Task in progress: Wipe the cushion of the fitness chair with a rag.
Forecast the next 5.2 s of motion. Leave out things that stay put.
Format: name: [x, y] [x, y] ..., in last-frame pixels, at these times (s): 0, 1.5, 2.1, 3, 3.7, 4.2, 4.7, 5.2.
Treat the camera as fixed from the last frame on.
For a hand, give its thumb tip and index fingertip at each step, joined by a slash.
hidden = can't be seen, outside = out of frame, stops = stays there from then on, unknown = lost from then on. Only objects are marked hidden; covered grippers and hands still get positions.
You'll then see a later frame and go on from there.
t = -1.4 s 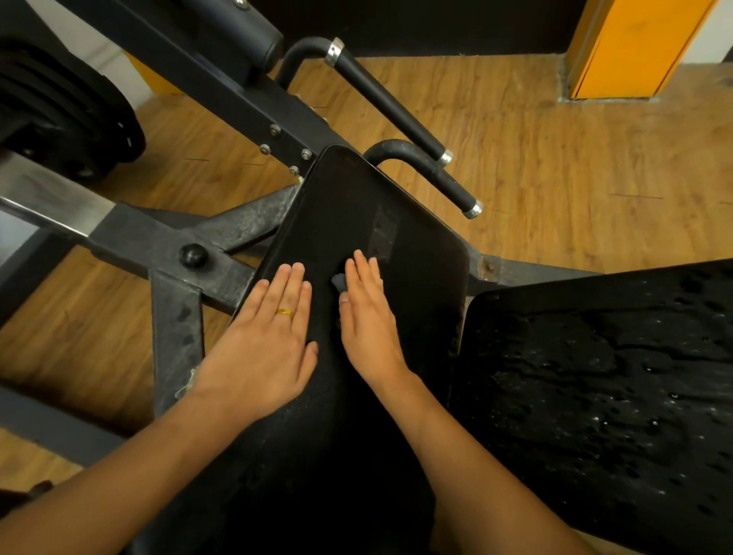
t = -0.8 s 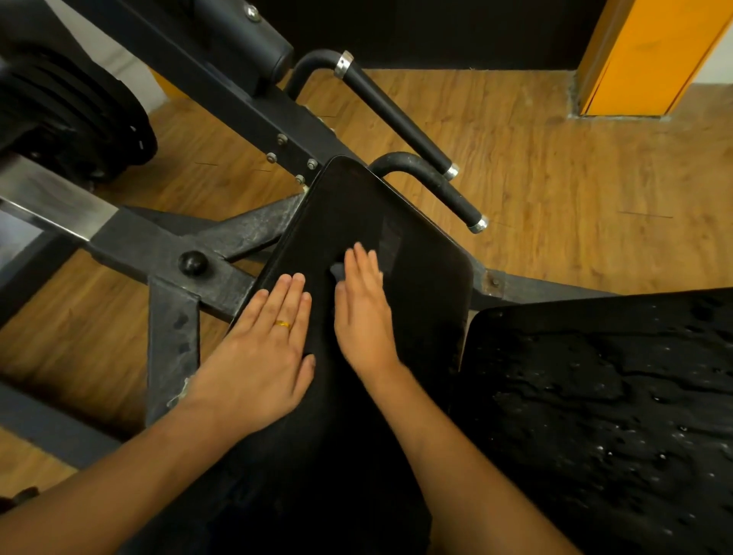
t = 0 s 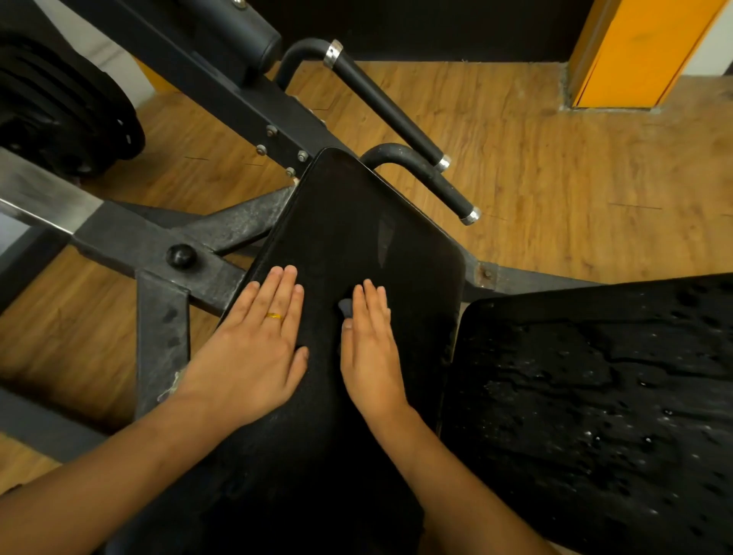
small dark gray rag: [347, 308] [380, 274] [340, 253] [334, 235] [331, 226] [393, 240] [319, 153] [431, 284]
right hand: [351, 317]/[363, 281] [382, 281]/[397, 255] [345, 260]/[352, 230] [338, 242]/[348, 214] [332, 235]/[341, 206] [388, 246]/[391, 238] [325, 159]/[330, 140] [429, 285]/[443, 268]

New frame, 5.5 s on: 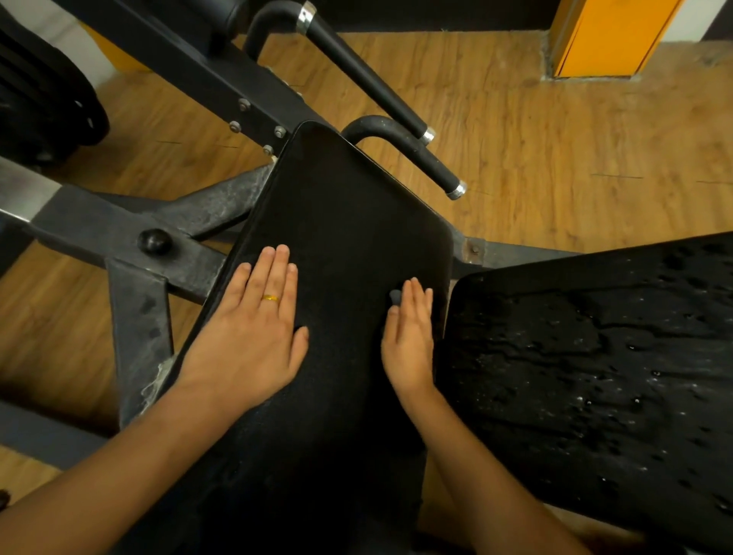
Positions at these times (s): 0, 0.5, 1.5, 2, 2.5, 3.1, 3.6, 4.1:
small dark gray rag: [396, 298] [439, 227] [339, 408] [336, 392] [315, 344] [290, 285] [286, 279] [251, 399]
left hand: [304, 321]/[282, 259] [305, 322]/[283, 259] [297, 334]/[296, 277] [258, 422]/[261, 353] [380, 391]/[367, 342] [273, 297]/[280, 253] [270, 282]/[281, 237] [231, 441]/[243, 367]
right hand: [399, 305]/[414, 280] [437, 234]/[437, 231] [339, 419]/[352, 376] [320, 404]/[356, 345] [362, 452]/[389, 396] stops

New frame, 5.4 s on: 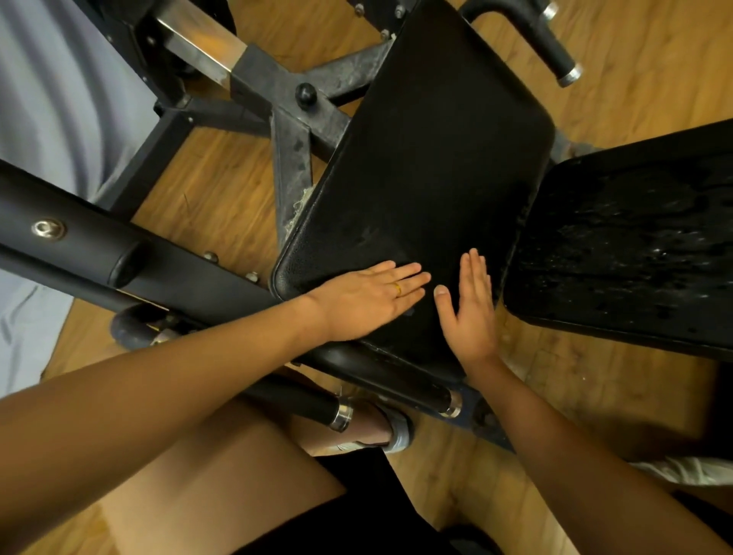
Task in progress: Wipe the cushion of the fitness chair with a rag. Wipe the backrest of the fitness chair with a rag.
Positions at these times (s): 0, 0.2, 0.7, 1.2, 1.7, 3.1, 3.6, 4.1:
small dark gray rag: [408, 311] [392, 241] [413, 280] hidden hidden hidden hidden hidden
left hand: [390, 299]/[428, 280] [359, 235]/[402, 203] [388, 265]/[427, 239] [389, 237]/[416, 192] [390, 256]/[423, 209] [493, 229]/[532, 143] [509, 224]/[556, 140] [612, 135]/[711, 12]
right hand: [444, 287]/[468, 257] [447, 286]/[472, 256] [445, 286]/[470, 256] [443, 285]/[470, 254] [462, 280]/[482, 240] outside outside outside

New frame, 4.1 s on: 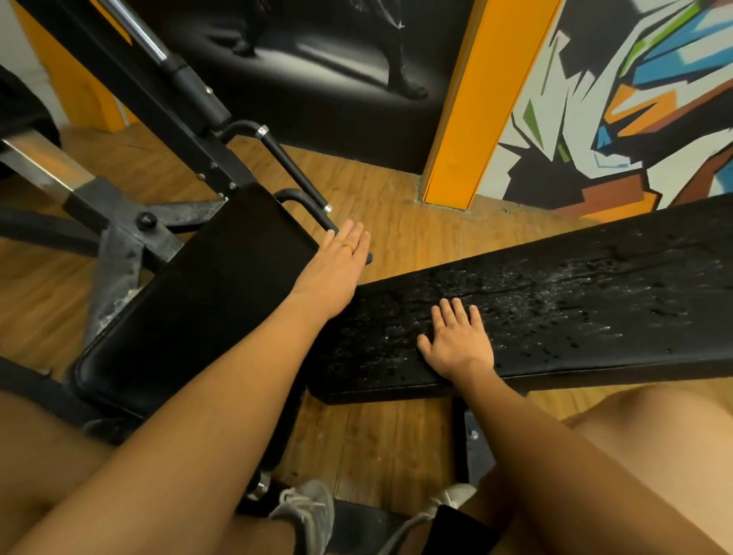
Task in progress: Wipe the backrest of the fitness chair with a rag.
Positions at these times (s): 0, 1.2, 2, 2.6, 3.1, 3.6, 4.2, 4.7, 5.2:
small dark gray rag: hidden [349, 280] [340, 296] [341, 293] [347, 289] [347, 290] [346, 301] [348, 300] [341, 324]
left hand: [340, 265]/[363, 222] [340, 284]/[343, 262] [333, 300]/[333, 284] [333, 296]/[333, 280] [343, 290]/[344, 280] [339, 290]/[342, 279] [341, 302]/[344, 289] [344, 301]/[346, 289] [336, 328]/[338, 312]
right hand: [420, 329]/[437, 301] [440, 285]/[443, 266] [448, 292]/[452, 269] [446, 306]/[457, 282] [444, 310]/[457, 288] [444, 313]/[459, 293] [443, 311]/[456, 289] stops

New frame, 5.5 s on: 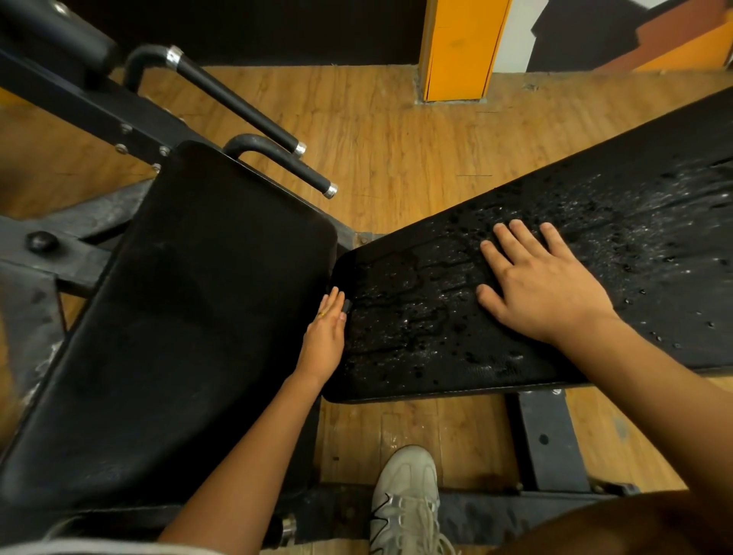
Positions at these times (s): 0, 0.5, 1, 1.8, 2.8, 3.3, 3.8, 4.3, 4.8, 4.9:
small dark gray rag: [347, 306] [346, 364] [349, 283] [352, 324] [397, 379] [402, 379] [485, 375] [488, 373] [687, 381] [655, 385]
left hand: [342, 314]/[340, 291] [340, 368]/[336, 339] [345, 285]/[343, 267] [347, 330]/[347, 305] [387, 393]/[382, 352] [393, 394]/[385, 353] [478, 388]/[468, 344] [482, 385]/[477, 343] [656, 386]/[686, 341] [623, 385]/[660, 345]
right hand: [479, 280]/[489, 233] [479, 280]/[488, 233] [477, 280]/[487, 233] [479, 280]/[488, 234] [480, 280]/[488, 235] [481, 280]/[487, 237] [477, 281]/[481, 239] [694, 252]/[692, 196] outside outside

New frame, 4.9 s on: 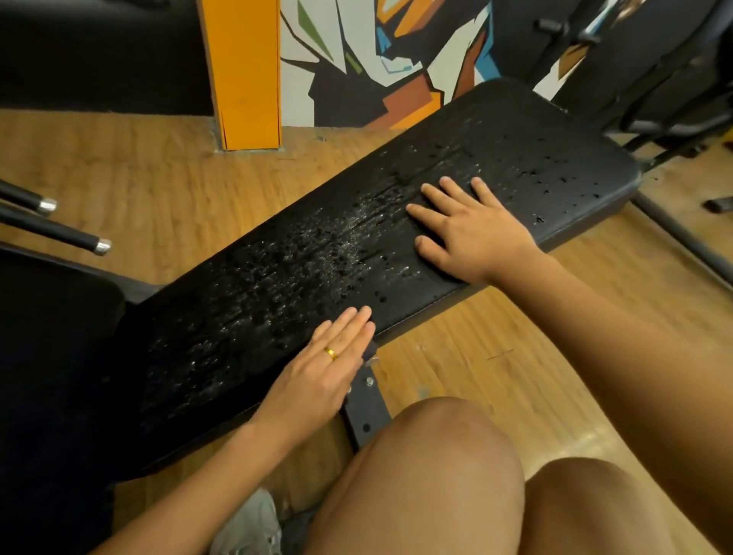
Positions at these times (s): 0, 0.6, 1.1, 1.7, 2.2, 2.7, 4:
small dark gray rag: [369, 350] [376, 331] [383, 314] [355, 352] [396, 324] [451, 293] [584, 194]
left hand: [352, 357]/[365, 321] [396, 327]/[408, 289] [388, 329]/[344, 275] [314, 333]/[298, 293] [312, 332]/[298, 294] [314, 333]/[299, 295] [400, 239]/[367, 209]
right hand: [417, 234]/[411, 202] [420, 233]/[412, 202] [410, 301]/[385, 280] [347, 355]/[362, 323] [402, 330]/[388, 286] [451, 293]/[445, 249] [587, 177]/[601, 147]

